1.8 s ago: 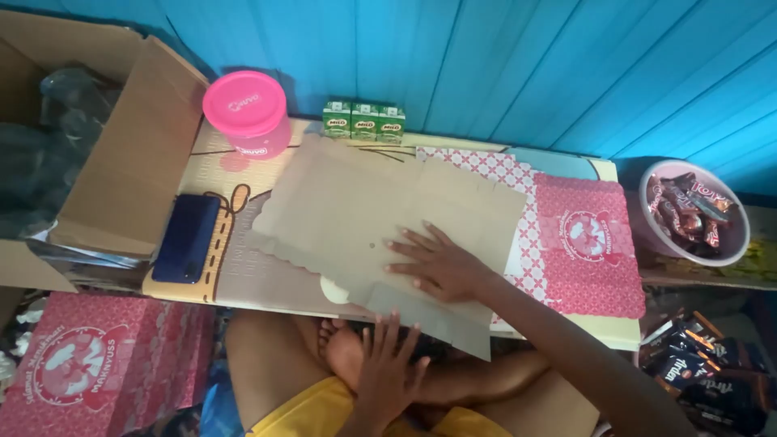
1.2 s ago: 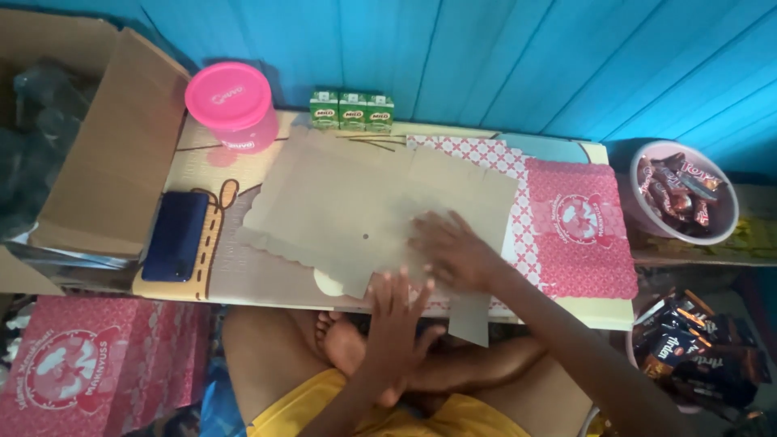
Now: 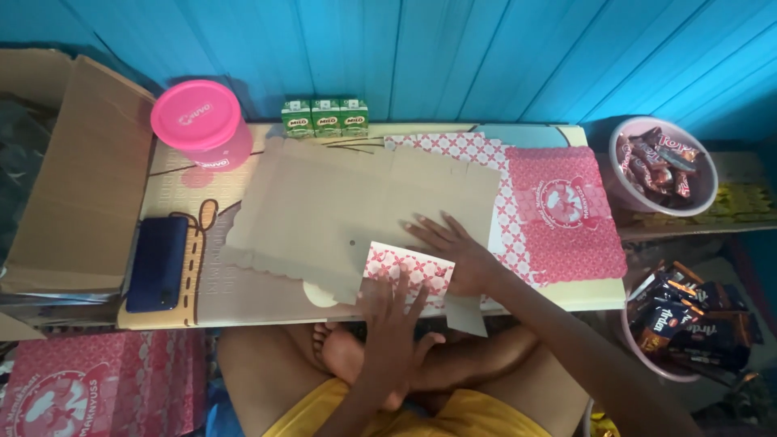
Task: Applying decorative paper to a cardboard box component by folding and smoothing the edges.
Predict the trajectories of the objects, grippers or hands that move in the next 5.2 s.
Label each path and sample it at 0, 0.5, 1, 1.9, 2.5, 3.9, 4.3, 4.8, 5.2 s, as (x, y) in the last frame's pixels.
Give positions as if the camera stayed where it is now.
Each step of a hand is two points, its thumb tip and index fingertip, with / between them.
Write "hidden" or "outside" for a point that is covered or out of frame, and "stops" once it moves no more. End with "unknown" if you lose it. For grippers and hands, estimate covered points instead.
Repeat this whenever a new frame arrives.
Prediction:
flat cardboard box blank with pink patterned flaps: (367, 223) (368, 221) (367, 222) (367, 220) (405, 225) (413, 220) stops
left hand: (443, 337)/(428, 284) (439, 338)/(425, 291) (445, 342)/(424, 289) (402, 286)/(372, 245) (426, 285)/(418, 275) (445, 299)/(438, 256) (454, 288)/(435, 255) (473, 266)/(435, 250) (469, 265)/(433, 251)
right hand: (429, 281)/(406, 248) (432, 282)/(408, 249) (441, 259)/(431, 236) (431, 292)/(454, 290) (493, 273)/(502, 261) (500, 278)/(496, 270) (489, 259)/(507, 227) (483, 267)/(511, 226) (474, 270)/(507, 228)

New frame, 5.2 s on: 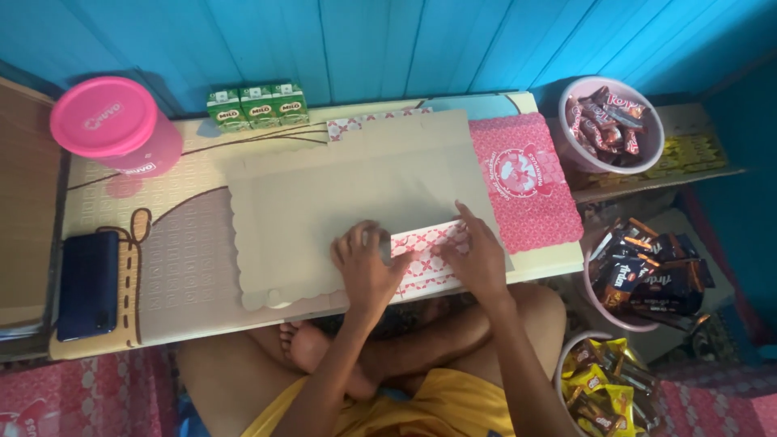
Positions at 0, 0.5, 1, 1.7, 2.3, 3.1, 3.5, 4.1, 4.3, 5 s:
left hand: (422, 251)/(387, 240) (415, 258)/(382, 237) (364, 276)/(358, 253) (354, 421)/(351, 418) (402, 249)/(398, 228) (415, 226)/(405, 183) (415, 222)/(405, 181) (412, 221)/(402, 181) (410, 223)/(403, 182) (407, 217)/(402, 184)
right hand: (432, 253)/(459, 207) (440, 248)/(452, 206) (467, 252)/(471, 232) (472, 324)/(461, 319) (456, 277)/(443, 289) (445, 235)/(430, 262) (438, 208)/(426, 247) (446, 239)/(434, 272) (431, 210)/(426, 250) (431, 220)/(430, 252)

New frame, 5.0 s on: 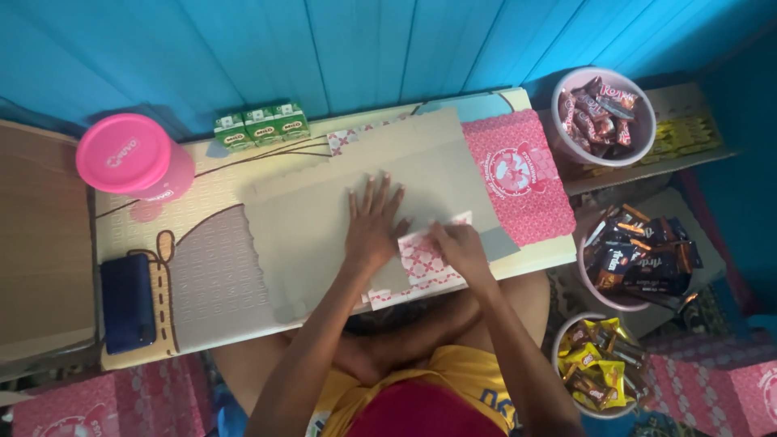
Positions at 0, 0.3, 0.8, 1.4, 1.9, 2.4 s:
flat cardboard box blank with pink patterned flaps: (371, 211) (373, 213) (371, 211) (385, 204) (395, 194) (398, 199)
left hand: (409, 223)/(403, 190) (407, 222)/(404, 190) (407, 220)/(404, 188) (420, 204)/(407, 175) (406, 251)/(407, 236) (398, 280)/(396, 264)
right hand: (433, 227)/(433, 257) (444, 236)/(441, 266) (442, 231)/(442, 263) (466, 250)/(459, 270) (467, 270)/(470, 274) (428, 271)/(426, 255)

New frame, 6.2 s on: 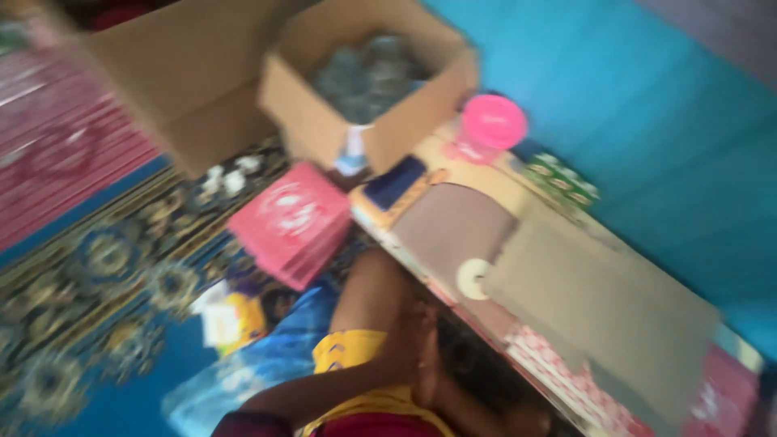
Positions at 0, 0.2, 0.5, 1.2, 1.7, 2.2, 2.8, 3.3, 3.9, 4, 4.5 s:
flat cardboard box blank with pink patterned flaps: (601, 313) (601, 313) (601, 313) (627, 326) (625, 326) (628, 326) (623, 327) (622, 327) stops
left hand: (424, 351)/(426, 321) (437, 368)/(439, 322) (478, 392)/(487, 379) (581, 357)/(601, 336) (571, 347)/(591, 327) (573, 349)/(593, 325) (573, 350)/(593, 327) (571, 360)/(593, 327) stops

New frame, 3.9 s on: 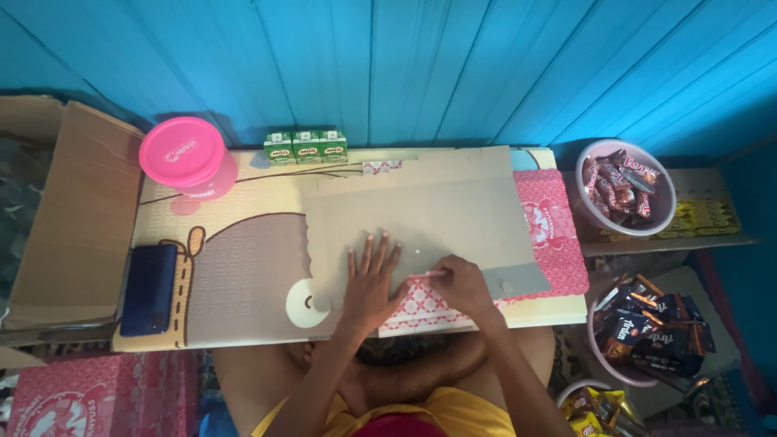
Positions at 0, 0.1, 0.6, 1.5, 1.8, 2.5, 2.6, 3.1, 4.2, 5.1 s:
dark blue smartphone: (148, 289) (148, 289) (148, 289) (148, 289) (148, 289) (155, 284) (150, 287) (160, 324) outside outside
left hand: (409, 284)/(401, 246) (410, 286)/(400, 246) (410, 288)/(400, 247) (410, 283)/(400, 246) (399, 284)/(396, 257) (180, 300)/(125, 300) (178, 310)/(124, 308) (205, 366)/(142, 344) outside outside

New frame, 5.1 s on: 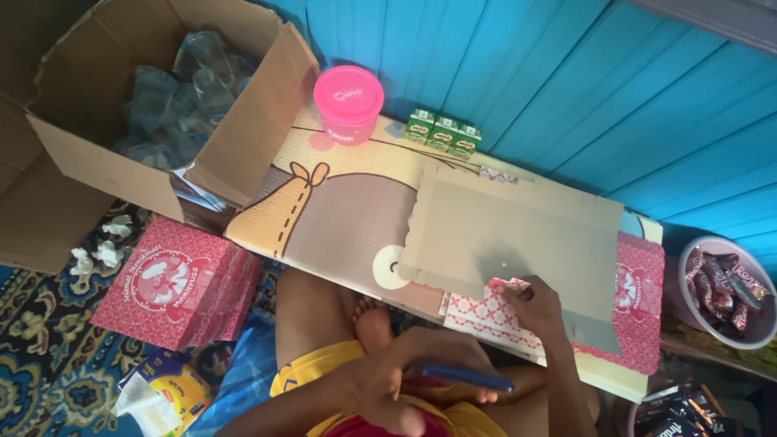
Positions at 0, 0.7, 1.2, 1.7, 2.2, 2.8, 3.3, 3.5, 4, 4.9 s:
dark blue smartphone: (466, 376) (483, 389) (449, 382) (293, 222) (283, 209) stops
left hand: (415, 419)/(493, 393) (392, 394)/(509, 390) (440, 424)/(462, 344) (329, 227)/(297, 201) (324, 205)/(282, 192) (388, 251)/(378, 225) (508, 306)/(496, 280) (523, 301)/(493, 282) (512, 299)/(491, 283) (509, 294)/(487, 283)
right hand: (506, 293)/(518, 285) (506, 301)/(512, 296) (509, 303)/(506, 298) (503, 302)/(502, 296) (508, 302)/(506, 298) (509, 295)/(507, 289) (517, 300)/(521, 294) (519, 298)/(523, 294) stops

